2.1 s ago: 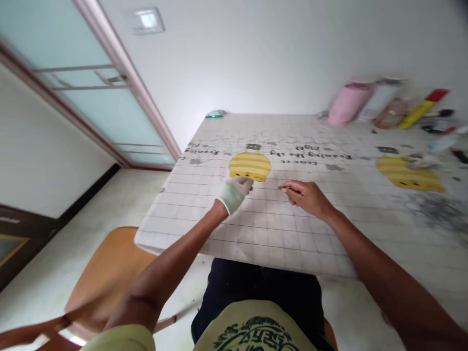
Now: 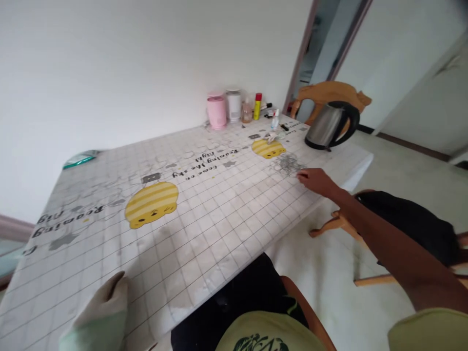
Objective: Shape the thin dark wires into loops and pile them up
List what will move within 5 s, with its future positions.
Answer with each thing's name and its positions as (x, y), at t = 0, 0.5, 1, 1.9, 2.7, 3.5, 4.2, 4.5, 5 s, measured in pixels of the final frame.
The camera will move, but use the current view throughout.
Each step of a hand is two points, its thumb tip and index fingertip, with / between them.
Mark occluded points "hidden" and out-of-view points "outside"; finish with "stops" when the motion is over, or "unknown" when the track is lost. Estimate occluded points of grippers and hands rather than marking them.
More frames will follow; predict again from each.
thin dark wire: hidden hidden (263, 169) (278, 144) (190, 195) (192, 198) (196, 194) (194, 196) (193, 197)
left hand: (127, 276)/(126, 273) (166, 246)/(162, 241) (169, 249)/(166, 244) (173, 239)/(173, 234) unknown
right hand: (298, 178)/(296, 181) (311, 168)/(312, 172) (264, 171)/(265, 171) (279, 138)/(283, 141) (187, 190)/(193, 192) (192, 197)/(195, 199) (197, 183)/(199, 192) (195, 196)/(202, 198) (197, 201)/(202, 200)

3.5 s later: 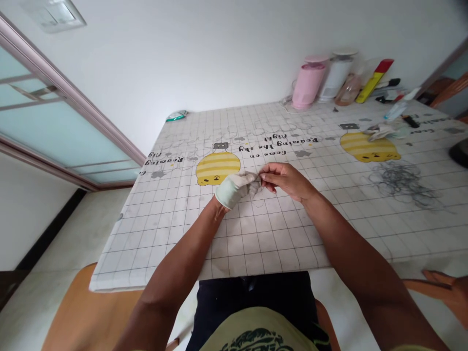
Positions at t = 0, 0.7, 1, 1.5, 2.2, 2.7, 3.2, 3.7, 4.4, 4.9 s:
left hand: (258, 176)/(256, 185) (256, 179)/(259, 179) (253, 179)/(255, 181) (251, 178)/(252, 183) (251, 178)/(255, 180) (252, 182)/(254, 187) (255, 188)/(258, 190) (254, 182)/(258, 188) (263, 181)/(263, 184) (264, 184)/(262, 188)
right hand: (260, 176)/(261, 179) (271, 162)/(267, 173) (265, 176)/(268, 181) (263, 182)/(267, 183) unknown

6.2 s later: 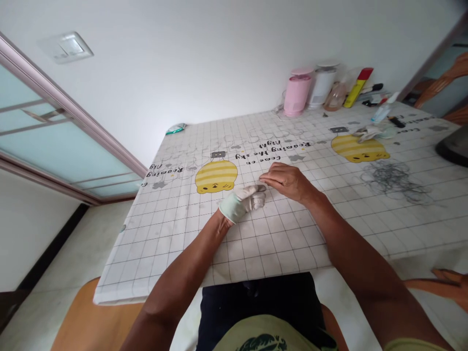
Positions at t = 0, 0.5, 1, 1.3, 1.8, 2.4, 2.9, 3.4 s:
thin dark wire: (260, 183) (260, 185) (260, 180) (261, 184) (259, 176) (252, 181) (247, 179) (245, 181)
left hand: (260, 188)/(262, 191) (265, 193)/(265, 193) (257, 191)/(260, 186) (262, 195)/(266, 191) (253, 186)/(256, 184) (254, 184)/(259, 190) (241, 180)/(244, 180) (234, 175)/(237, 175)
right hand: (264, 181)/(259, 184) (263, 181)/(258, 182) (264, 178)/(266, 188) (264, 180)/(266, 189) (272, 165)/(271, 170) (254, 181)/(250, 183) (255, 182)/(252, 187) (255, 185)/(254, 190)

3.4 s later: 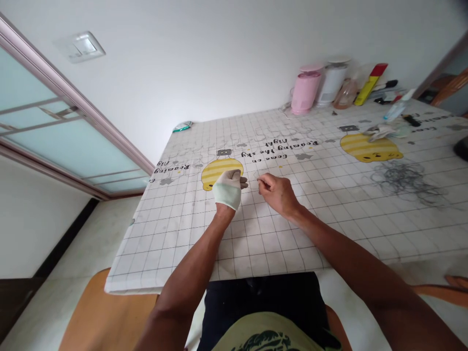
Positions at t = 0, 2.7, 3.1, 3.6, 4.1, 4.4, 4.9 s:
thin dark wire: (251, 178) (239, 179) (208, 165) hidden hidden hidden hidden
left hand: (240, 172)/(242, 173) (276, 218)/(266, 224) (275, 219)/(270, 222) (269, 216)/(264, 222) (255, 210)/(259, 213) (250, 210)/(258, 209) (250, 211)/(258, 212)
right hand: (261, 183)/(260, 188) (243, 178)/(244, 180) (213, 164)/(213, 168) (224, 162)/(224, 165) (433, 166)/(428, 171) (466, 191)/(463, 194) unknown

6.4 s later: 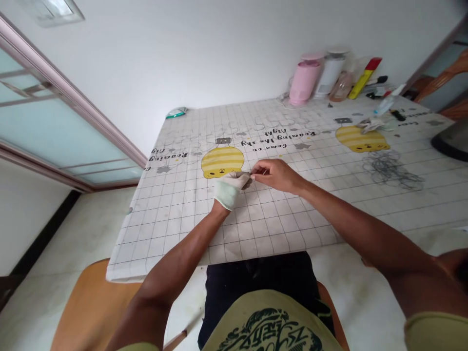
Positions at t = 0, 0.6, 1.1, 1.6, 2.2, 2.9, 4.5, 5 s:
left hand: (250, 176)/(251, 183) (245, 178)/(247, 174) (245, 180)/(250, 173) (250, 184)/(253, 176) (240, 174)/(245, 170) (240, 177)/(245, 175) (249, 176)/(253, 180) (254, 181)/(259, 181)
right hand: (253, 177)/(253, 178) (257, 170)/(256, 172) (259, 171)/(258, 176) (257, 171)/(255, 177) (252, 179)/(249, 171) (251, 176)/(245, 175) (254, 166)/(252, 170) (250, 169)/(249, 170)

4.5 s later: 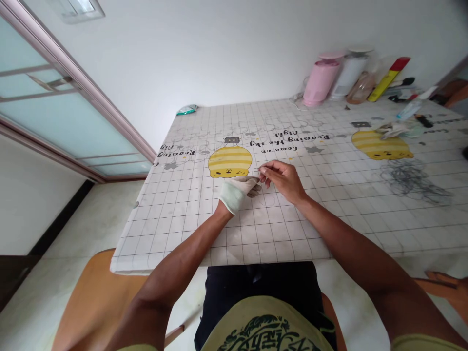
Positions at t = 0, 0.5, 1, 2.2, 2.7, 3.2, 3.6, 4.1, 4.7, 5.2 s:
thin dark wire: (259, 175) (259, 177) (261, 178) (262, 179) (258, 182) (258, 185) (260, 182) (257, 179) (259, 179) (259, 189)
left hand: (256, 179)/(261, 183) (261, 184)/(266, 184) (266, 183)/(267, 187) (269, 186)/(270, 189) (268, 186)/(266, 193) (268, 188)/(267, 194) (264, 186)/(263, 192) (252, 182)/(250, 187) (256, 177)/(258, 178) (255, 179)/(259, 180)
right hand: (262, 169)/(260, 172) (258, 171)/(256, 172) (260, 170)/(259, 170) (261, 169)/(260, 170) (258, 178)/(255, 178) (258, 184)/(257, 183) (259, 178)/(259, 180) (264, 180)/(266, 181) (264, 184)/(267, 186) (259, 196)/(263, 196)

